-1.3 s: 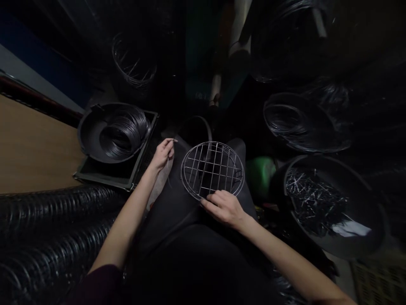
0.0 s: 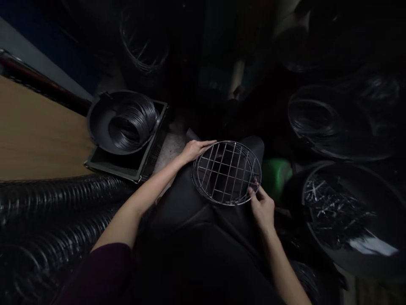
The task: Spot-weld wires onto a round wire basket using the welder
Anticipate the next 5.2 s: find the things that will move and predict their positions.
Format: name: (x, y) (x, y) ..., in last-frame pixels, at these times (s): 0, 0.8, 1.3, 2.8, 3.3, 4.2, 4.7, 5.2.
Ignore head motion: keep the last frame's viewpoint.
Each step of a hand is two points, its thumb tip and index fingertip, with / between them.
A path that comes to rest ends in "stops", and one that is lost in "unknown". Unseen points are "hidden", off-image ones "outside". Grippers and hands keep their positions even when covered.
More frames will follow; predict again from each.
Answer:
round wire basket: (227, 173) (226, 167) (225, 170) (231, 166) (212, 163) (222, 161) (233, 162) (231, 165)
left hand: (211, 148)/(216, 142) (213, 147)/(216, 141) (216, 147)/(217, 141) (215, 147)/(218, 142) (219, 140)/(218, 131) (220, 169)/(233, 145) (221, 176)/(228, 142) (220, 177)/(227, 144)
right hand: (249, 188)/(249, 182) (225, 201)/(250, 187) (261, 184)/(261, 174) (221, 202)/(251, 190) (321, 200)/(320, 198) (300, 195)/(299, 196) unknown

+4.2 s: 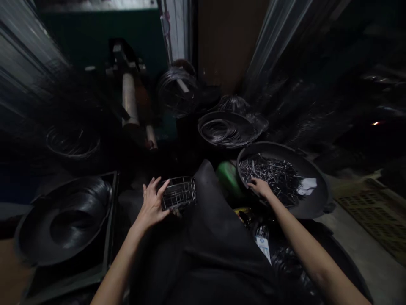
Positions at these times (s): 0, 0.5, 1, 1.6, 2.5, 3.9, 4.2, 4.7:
round wire basket: (178, 194) (179, 193) (178, 196) (176, 192) (160, 165) (153, 156) (150, 150) (148, 162)
short wire pieces: hidden hidden hidden (180, 198) (160, 168) hidden hidden hidden
left hand: (172, 204)/(168, 179) (174, 209)/(164, 180) (174, 211)/(164, 181) (173, 207)/(169, 183) (155, 180)/(148, 160) (151, 161)/(134, 134) (149, 157)/(130, 131) (140, 174)/(119, 155)

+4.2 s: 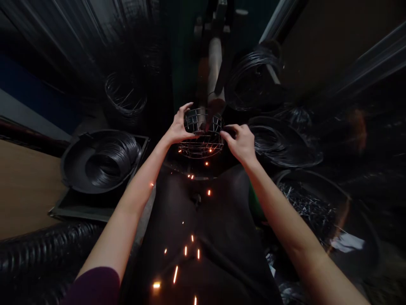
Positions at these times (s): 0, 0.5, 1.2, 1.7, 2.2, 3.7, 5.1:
round wire basket: (202, 134) (195, 145) (208, 155) (206, 150) (205, 150) (207, 154) (200, 141)
left hand: (198, 140)/(190, 106) (184, 153)/(169, 126) (201, 164)/(201, 144) (201, 155)/(201, 136) (201, 155)/(200, 135) (201, 161)/(198, 143) (199, 141)/(194, 118)
right hand: (222, 131)/(225, 131) (236, 203)/(232, 206) (209, 164)/(203, 157) (209, 154)/(205, 150) (207, 152)/(204, 150) (210, 161)/(204, 156) (216, 139)/(215, 139)

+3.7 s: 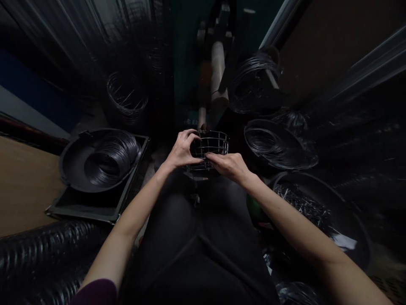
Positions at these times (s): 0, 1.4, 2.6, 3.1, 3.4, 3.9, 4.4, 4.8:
round wire basket: (207, 152) (201, 140) (202, 138) (199, 142) (198, 146) (199, 151) (203, 154) (209, 160)
short wire pieces: hidden hidden hidden hidden (293, 201) (309, 203) (245, 184) (209, 163)
left hand: (201, 159)/(199, 142) (199, 140)/(195, 117) (184, 151)/(174, 127) (183, 151)/(171, 124) (183, 158)/(169, 130) (191, 160)/(178, 131) (196, 165)/(189, 141) (200, 172)/(203, 152)
right hand: (210, 160)/(204, 155) (216, 138)/(215, 139) unknown

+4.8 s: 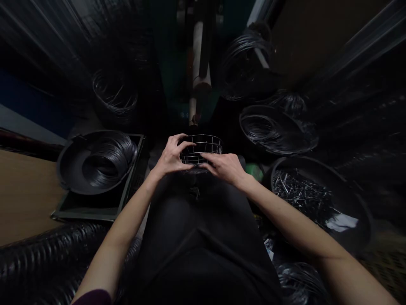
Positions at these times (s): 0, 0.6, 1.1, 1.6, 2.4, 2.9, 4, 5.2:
round wire basket: (201, 152) (196, 144) (195, 140) (195, 143) (190, 127) (189, 143) (195, 142) (193, 134)
left hand: (193, 166)/(194, 146) (190, 152)/(189, 131) (189, 148)/(189, 128) (189, 145)/(188, 123) (180, 142)/(167, 112) (183, 152)/(173, 127) (190, 149)/(189, 131) (190, 136)/(183, 111)
right hand: (202, 162)/(200, 154) (201, 147)/(196, 144) (199, 144)/(195, 140) (204, 140)/(203, 137) (234, 133)/(225, 143) (223, 173)/(219, 163) (202, 146)/(197, 144) (203, 130)/(203, 129)

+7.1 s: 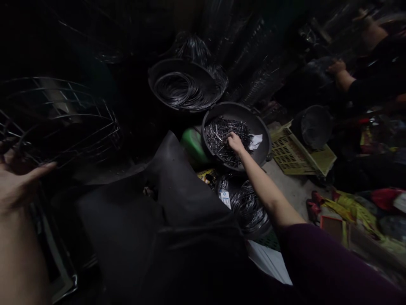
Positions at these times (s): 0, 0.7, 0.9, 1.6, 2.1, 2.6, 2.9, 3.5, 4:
round wire basket: hidden (73, 178) (80, 175) (94, 170) (84, 162) (79, 156) (79, 160) (56, 143) (59, 151)
short wire pieces: hidden hidden (226, 139) (103, 173) (81, 159) hidden hidden hidden hidden
right hand: (228, 139)/(224, 137) (213, 148)/(219, 147) (219, 136)/(223, 139) (105, 178)/(106, 173) (94, 168)/(83, 165) (85, 158)/(75, 155) (85, 148)/(87, 144) (65, 120)/(73, 121) (163, 181)/(166, 182)

